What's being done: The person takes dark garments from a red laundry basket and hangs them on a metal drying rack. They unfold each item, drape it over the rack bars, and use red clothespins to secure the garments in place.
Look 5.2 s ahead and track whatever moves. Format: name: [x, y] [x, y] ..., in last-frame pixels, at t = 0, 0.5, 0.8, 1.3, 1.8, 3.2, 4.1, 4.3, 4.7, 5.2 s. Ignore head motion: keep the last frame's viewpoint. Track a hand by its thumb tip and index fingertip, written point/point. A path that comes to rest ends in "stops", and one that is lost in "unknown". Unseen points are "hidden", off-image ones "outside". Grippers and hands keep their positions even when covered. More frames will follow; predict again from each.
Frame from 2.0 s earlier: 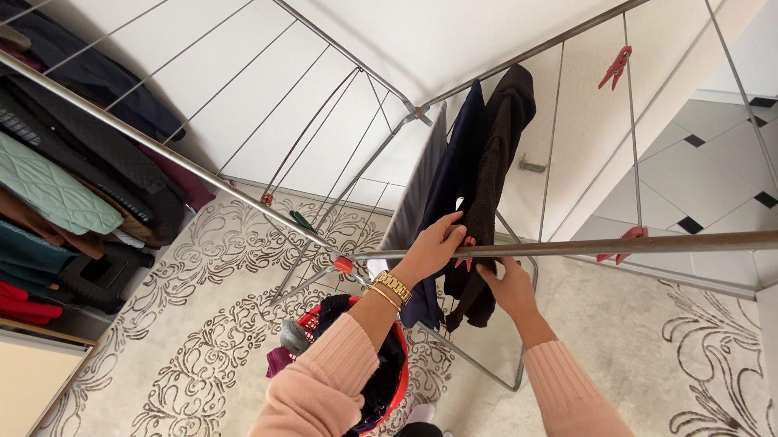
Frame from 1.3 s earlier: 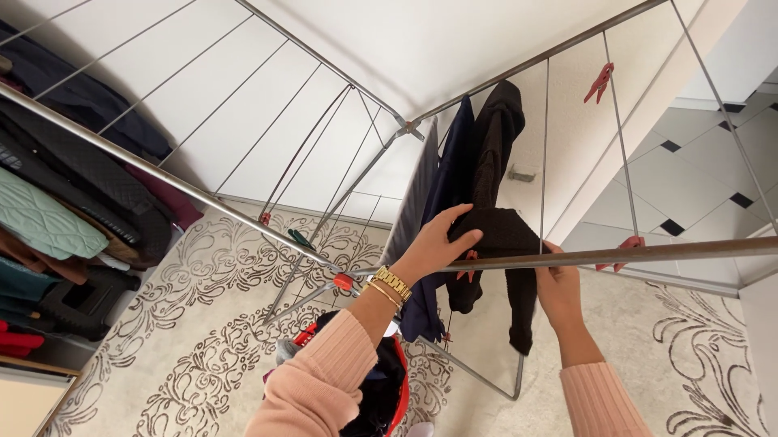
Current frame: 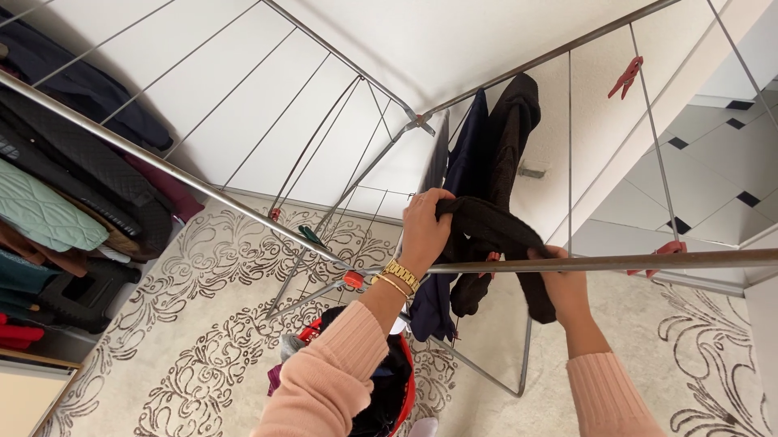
dark brown garment: [500, 200] [498, 200] [501, 200] [500, 200] [494, 196] [496, 202] [491, 215] [490, 214] [490, 205] [492, 205]
left hand: [446, 215]/[450, 201] [471, 240]/[505, 187] [472, 245]/[505, 205] [452, 230]/[474, 203] [437, 241]/[441, 210] [483, 285]/[465, 277] [484, 230]/[479, 250] [491, 239]/[483, 253] [496, 244]/[490, 251] [495, 248]/[499, 247]
right hand: [526, 250]/[535, 249] [521, 219]/[517, 219] [514, 234]/[514, 237] [520, 236]/[542, 225] [511, 209]/[519, 193] [524, 278]/[539, 255] [585, 379]/[577, 376] [566, 319]/[561, 311] [508, 206]/[511, 211] [513, 185]/[513, 190]

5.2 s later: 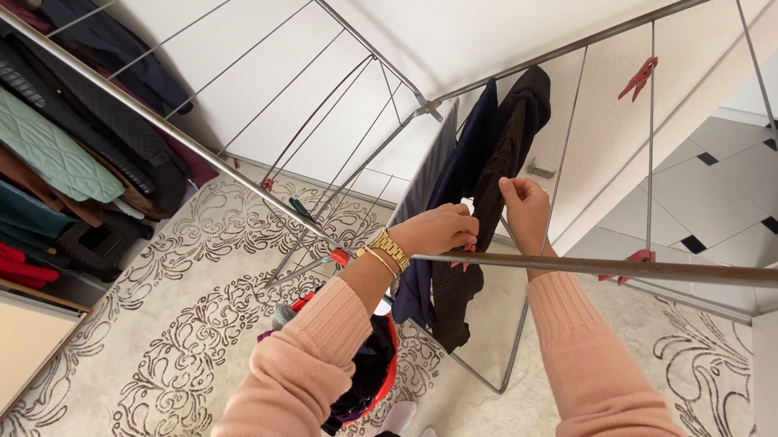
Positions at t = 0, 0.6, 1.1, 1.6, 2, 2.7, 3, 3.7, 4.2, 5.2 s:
dark brown garment: [490, 200] [490, 202] [490, 202] [490, 202] [490, 202] [498, 176] [501, 183] [500, 180] [505, 166] [503, 167]
left hand: [473, 240]/[479, 240] [476, 214]/[472, 217] [487, 188]/[486, 197] [498, 118]/[496, 132] [495, 90]/[494, 102] [525, 68]/[522, 70] [529, 82]/[523, 86] [508, 65]/[504, 69] [542, 67]/[540, 49] [470, 47]/[468, 30]
right hand: [503, 180]/[504, 186] [503, 238]/[503, 241] [504, 300]/[503, 302] [540, 113]/[551, 116] [552, 61]/[565, 54] [540, 96]/[544, 84] [542, 107]/[549, 80] [542, 105]/[549, 105] [537, 50]/[535, 54] [552, 90]/[553, 93]

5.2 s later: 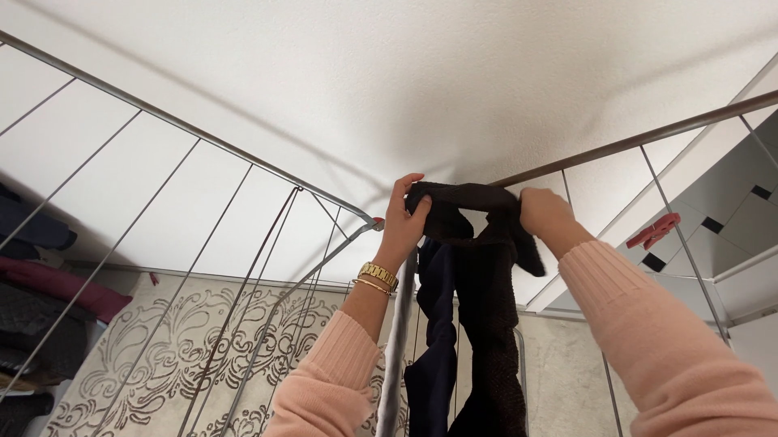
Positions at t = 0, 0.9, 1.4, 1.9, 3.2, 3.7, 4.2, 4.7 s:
dark brown garment: [486, 291] [489, 300] [487, 297] [485, 301] [491, 325] [506, 297] [497, 348] [482, 329]
left hand: [427, 199]/[420, 178] [465, 200]/[453, 186] [408, 201]/[394, 197] [443, 208]/[418, 186] [508, 242]/[491, 228] [527, 325]/[509, 342] [514, 297]/[491, 307] [487, 241]/[486, 241]
right hand: [529, 211]/[528, 211] [479, 192]/[472, 187] [510, 237]/[506, 220] [516, 239]/[510, 224] [511, 234]/[508, 231] [507, 210]/[515, 224] [510, 195]/[513, 197] [520, 175]/[523, 176]

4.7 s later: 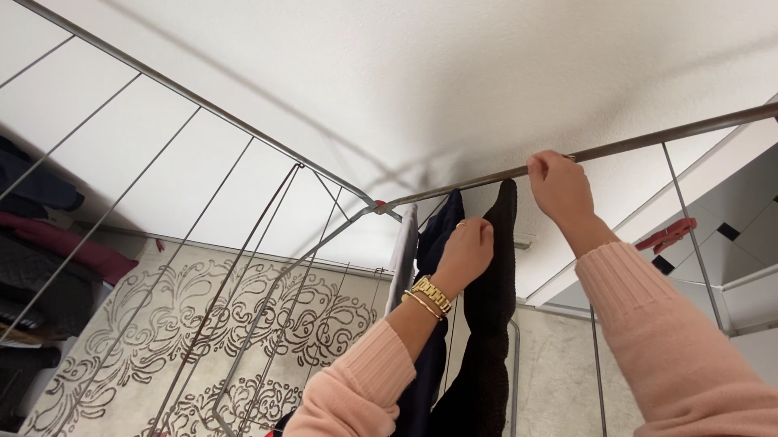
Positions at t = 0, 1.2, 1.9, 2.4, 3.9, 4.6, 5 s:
left hand: [489, 230]/[488, 230] [508, 291]/[510, 284] outside outside outside outside outside
right hand: [530, 163]/[533, 165] [552, 197]/[553, 210] outside outside outside outside outside

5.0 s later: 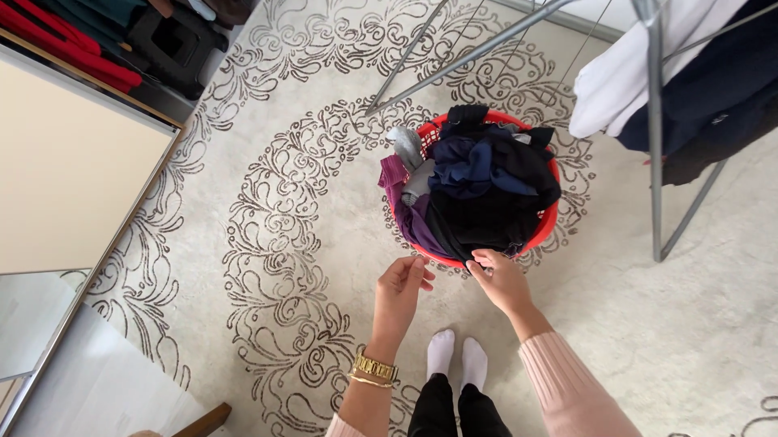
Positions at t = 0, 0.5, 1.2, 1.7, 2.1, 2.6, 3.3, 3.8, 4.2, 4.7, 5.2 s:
black studded top: [477, 223] [474, 221] [494, 221] [480, 225] [475, 236] [440, 215] [425, 188] [413, 178] [423, 218] [438, 258] [526, 278]
purple garment: [416, 222] [416, 222] [416, 222] [416, 222] [416, 222] [484, 176] [509, 166] [538, 169] [507, 244] stops
left hand: [419, 262]/[428, 261] [411, 265]/[420, 267] [453, 258]/[459, 250] [457, 251]/[436, 215] [436, 258]/[441, 236] [414, 268]/[426, 237] [396, 226]/[392, 212] [386, 218]/[382, 207] [382, 215]/[377, 189] [379, 246]/[372, 201] [288, 241]/[279, 214]
right hand: [468, 262]/[473, 254] [456, 256]/[463, 251] [519, 230]/[524, 232] [503, 234]/[499, 232] [523, 258]/[514, 255] [479, 229]/[459, 216] [504, 185]/[496, 176] [496, 210]/[489, 180] [480, 208]/[474, 199] [502, 227]/[492, 212] [746, 129]/[728, 117]

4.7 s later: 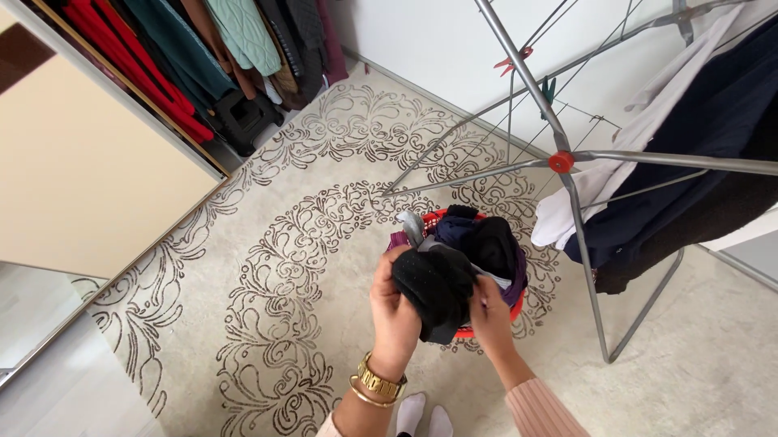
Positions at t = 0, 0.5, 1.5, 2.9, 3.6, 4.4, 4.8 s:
black studded top: [435, 289] [470, 287] [579, 380] outside outside outside outside
left hand: [411, 275]/[413, 254] [380, 263]/[384, 251] [342, 228]/[359, 192] unknown
right hand: [472, 290]/[467, 281] [571, 254]/[565, 248] outside outside outside outside outside

